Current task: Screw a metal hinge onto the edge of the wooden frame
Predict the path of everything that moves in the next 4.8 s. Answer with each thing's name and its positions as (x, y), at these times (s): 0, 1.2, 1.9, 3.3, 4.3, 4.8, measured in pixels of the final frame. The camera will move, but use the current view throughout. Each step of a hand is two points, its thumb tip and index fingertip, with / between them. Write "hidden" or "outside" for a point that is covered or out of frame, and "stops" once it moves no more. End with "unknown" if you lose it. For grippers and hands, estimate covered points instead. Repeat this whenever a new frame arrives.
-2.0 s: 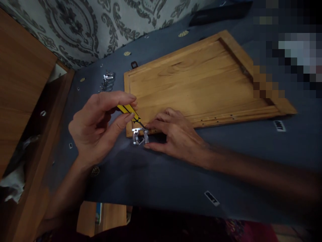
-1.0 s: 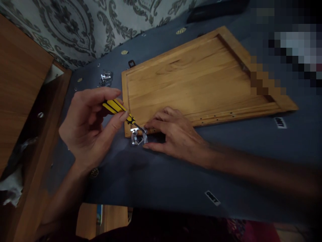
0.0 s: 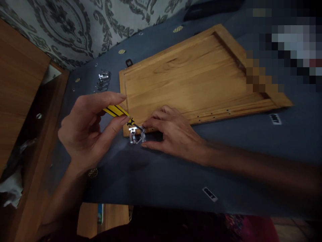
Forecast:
yellow and black screwdriver: (123, 115) (116, 111) (120, 111) (119, 113) stops
left hand: (127, 116)/(123, 92) (127, 112)/(109, 87) (125, 115)/(121, 86) (119, 111)/(104, 87) (118, 112)/(105, 90) (123, 114)/(110, 94)

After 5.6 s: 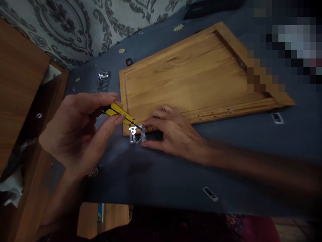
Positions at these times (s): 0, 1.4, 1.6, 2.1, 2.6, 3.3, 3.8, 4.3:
yellow and black screwdriver: (123, 115) hidden (114, 112) (119, 113) stops

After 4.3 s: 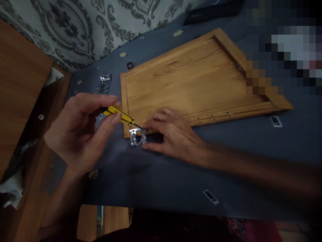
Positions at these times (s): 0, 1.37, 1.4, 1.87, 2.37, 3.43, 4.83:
yellow and black screwdriver: (122, 117) (121, 117) (122, 117) (123, 117) (124, 117) (111, 115) (124, 120)
left hand: (116, 114)/(114, 95) (117, 114)/(113, 96) (117, 114)/(114, 96) (126, 116)/(123, 98) (119, 114)/(118, 97) (108, 110)/(91, 92) (125, 115)/(124, 100)

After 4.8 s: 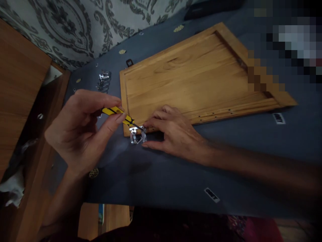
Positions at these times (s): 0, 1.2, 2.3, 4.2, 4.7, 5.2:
yellow and black screwdriver: (123, 118) hidden (119, 113) (116, 116) (121, 118) (122, 118)

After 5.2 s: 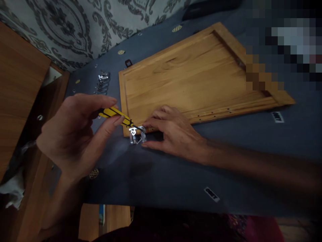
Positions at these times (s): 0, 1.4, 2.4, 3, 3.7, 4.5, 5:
yellow and black screwdriver: (121, 118) (108, 112) (118, 115) (120, 117) (119, 118) (120, 119) (121, 120)
left hand: (119, 116)/(116, 96) (107, 108)/(89, 84) (120, 112)/(105, 92) (121, 117)/(120, 100) (124, 118)/(110, 96) (121, 119)/(115, 100) (121, 121)/(122, 106)

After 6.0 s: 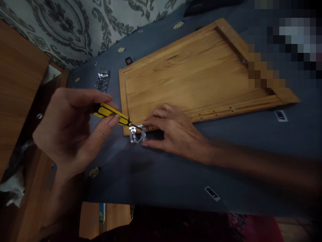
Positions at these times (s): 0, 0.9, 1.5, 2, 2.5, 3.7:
yellow and black screwdriver: (117, 116) (120, 117) (122, 119) (122, 118) (108, 112) (122, 116)
left hand: (115, 113)/(113, 94) (121, 116)/(120, 100) (122, 120)/(115, 103) (121, 118)/(114, 101) (101, 109)/(88, 88) (123, 116)/(115, 99)

